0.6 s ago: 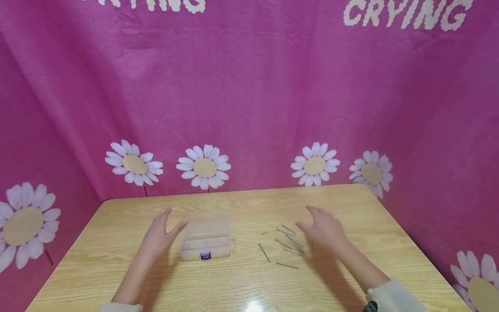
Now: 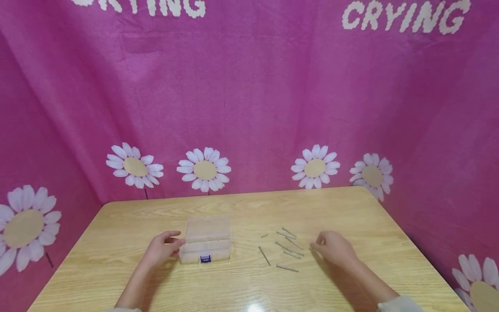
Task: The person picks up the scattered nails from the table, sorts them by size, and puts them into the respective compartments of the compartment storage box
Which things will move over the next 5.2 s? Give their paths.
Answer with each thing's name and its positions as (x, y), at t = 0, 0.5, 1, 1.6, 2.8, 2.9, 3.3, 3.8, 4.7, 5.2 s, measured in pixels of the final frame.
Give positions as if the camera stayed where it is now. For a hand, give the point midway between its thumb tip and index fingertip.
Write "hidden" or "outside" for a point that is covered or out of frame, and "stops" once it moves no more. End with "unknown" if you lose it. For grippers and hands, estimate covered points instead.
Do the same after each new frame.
short silver nail: hidden hidden hidden (308, 242) hidden hidden (238, 242) (223, 247) (213, 250) (216, 252)
right hand: (314, 241) (314, 243) (315, 243) (311, 241) (272, 236) (267, 236) (248, 239) (232, 243) (223, 245) (223, 243)

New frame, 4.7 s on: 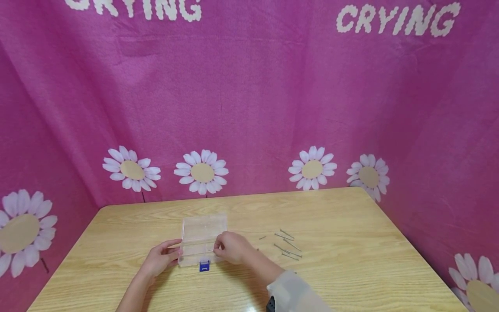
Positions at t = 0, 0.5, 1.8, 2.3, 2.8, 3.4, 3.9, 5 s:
short silver nail: (262, 237) (262, 237) (262, 237) (262, 237) (262, 239) (265, 238) (262, 239) (235, 244)
right hand: (221, 247) (221, 245) (268, 234) (268, 234) (267, 235) (270, 236) (267, 236) (242, 240)

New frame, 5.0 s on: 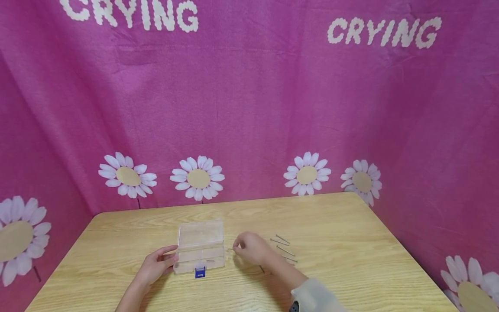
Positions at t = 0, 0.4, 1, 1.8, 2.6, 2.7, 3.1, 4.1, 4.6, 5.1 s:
short silver nail: (231, 249) (221, 253) (216, 256) (212, 257) (212, 263) stops
right hand: (238, 245) (230, 249) (225, 251) (221, 253) (228, 248) (230, 248) (239, 247) (268, 244) (280, 244) (291, 244)

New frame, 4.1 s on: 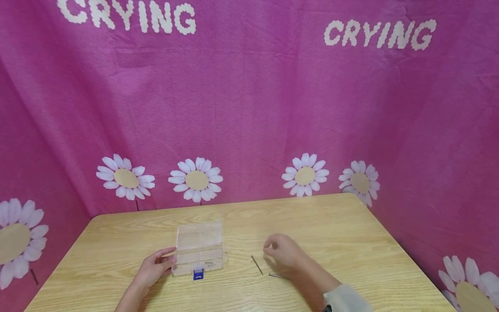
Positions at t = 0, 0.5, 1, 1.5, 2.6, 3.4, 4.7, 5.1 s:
right hand: (267, 246) (278, 245) (290, 245) (294, 245) (289, 244) (281, 240) stops

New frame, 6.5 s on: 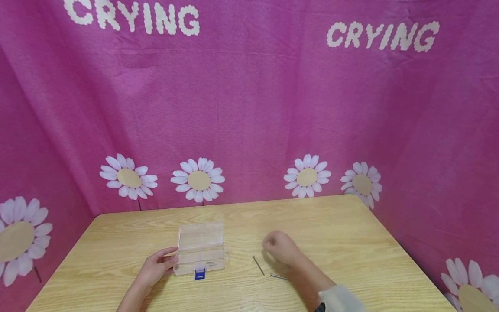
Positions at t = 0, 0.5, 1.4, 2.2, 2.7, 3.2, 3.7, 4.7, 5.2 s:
short silver nail: (262, 244) (251, 249) (226, 253) (214, 259) (213, 260) stops
right hand: (266, 241) (255, 246) (233, 251) (223, 255) (222, 256) (221, 255) (230, 247) (272, 238) (288, 239)

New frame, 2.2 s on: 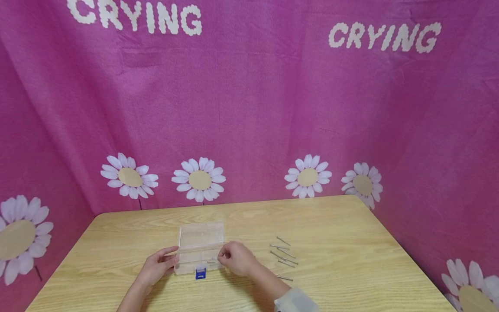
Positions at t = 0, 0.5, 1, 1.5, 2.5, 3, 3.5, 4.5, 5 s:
long silver nail: (283, 241) (283, 241) (283, 241) (283, 241) (283, 241) (283, 241) (283, 241) (283, 241) (272, 239)
right hand: (224, 255) (223, 255) (222, 255) (231, 247) (273, 238) (289, 239) (292, 240) (290, 241) (280, 238)

